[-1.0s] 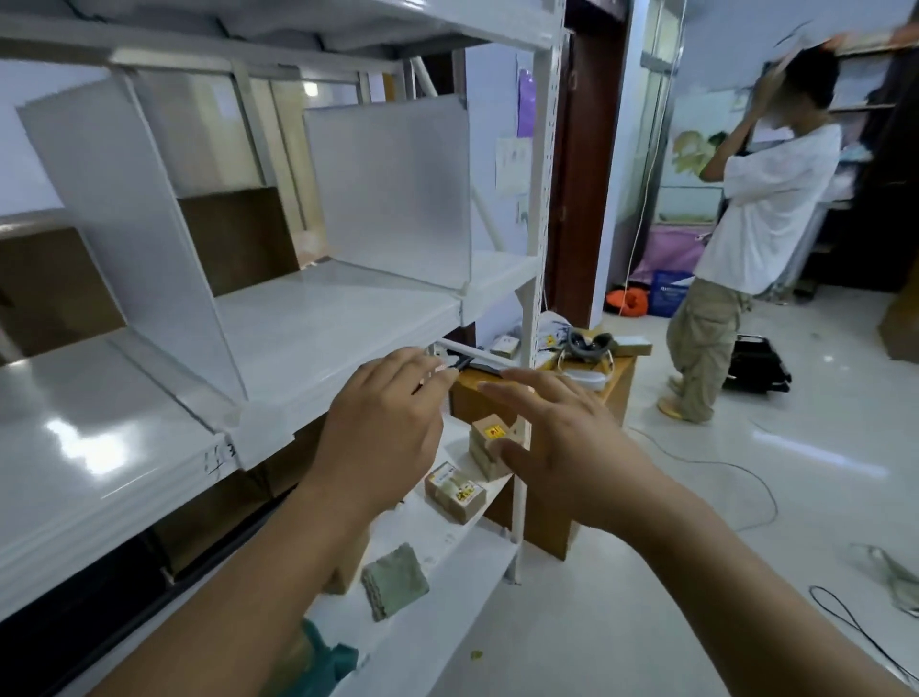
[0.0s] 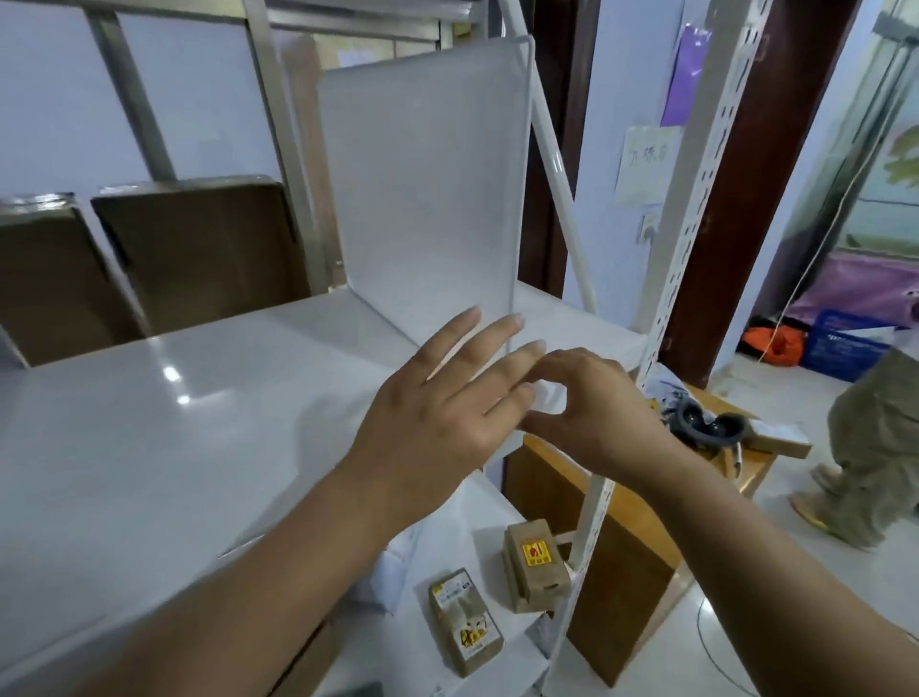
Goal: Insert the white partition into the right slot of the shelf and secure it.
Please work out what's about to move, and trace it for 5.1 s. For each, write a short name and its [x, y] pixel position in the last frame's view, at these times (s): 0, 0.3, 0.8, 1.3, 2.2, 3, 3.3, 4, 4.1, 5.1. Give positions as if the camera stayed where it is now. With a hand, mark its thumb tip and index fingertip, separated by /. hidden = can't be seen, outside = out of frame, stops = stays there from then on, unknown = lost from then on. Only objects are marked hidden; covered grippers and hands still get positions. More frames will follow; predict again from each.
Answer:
white translucent partition: [428, 201] [414, 189] [381, 201] [381, 196] [398, 225] stops
white translucent partition: outside outside outside outside outside outside outside outside outside [91, 289]
left hand: [499, 400]/[517, 375] [475, 332]/[491, 342] [499, 326]/[484, 352] [511, 337]/[493, 361] outside outside outside outside outside unknown
right hand: [501, 411]/[506, 382] [495, 417]/[507, 396] [498, 419]/[517, 396] [496, 414]/[512, 395] [112, 685]/[99, 632] outside outside outside outside unknown

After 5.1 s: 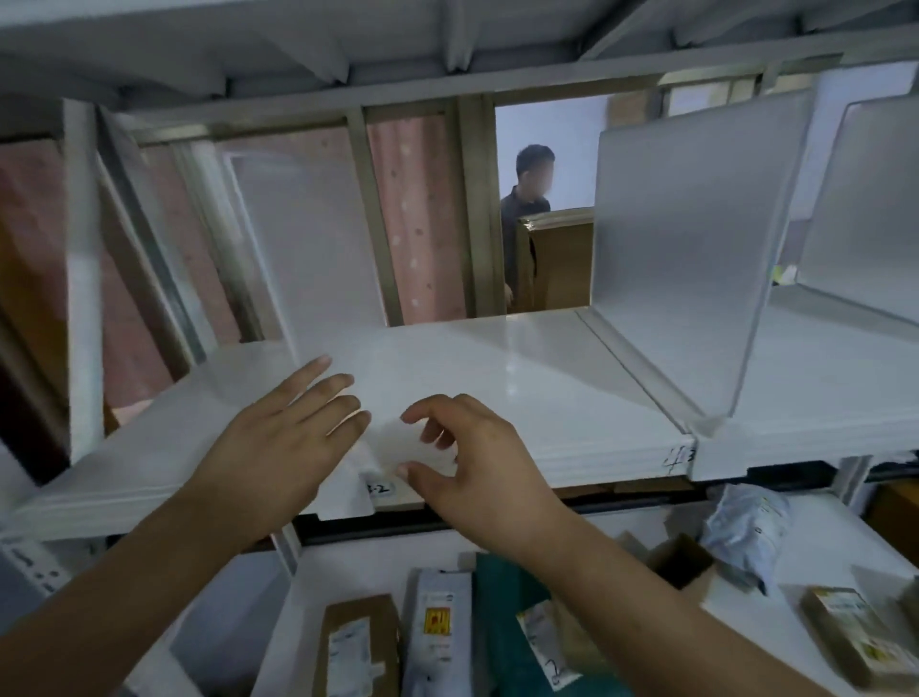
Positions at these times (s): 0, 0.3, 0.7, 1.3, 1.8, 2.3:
white translucent partition: [309, 266] [320, 276] [319, 277] [323, 273] [324, 269] [323, 278]
left hand: [302, 432]/[344, 412] [306, 412]/[323, 419] [316, 412]/[310, 435] [318, 384]/[289, 406] [326, 395]/[300, 411] [317, 440]/[335, 455]
right hand: [403, 464]/[402, 415] [357, 470]/[372, 416] [328, 473]/[347, 455] [315, 466]/[337, 456] [320, 470]/[334, 458] [329, 468]/[336, 456]

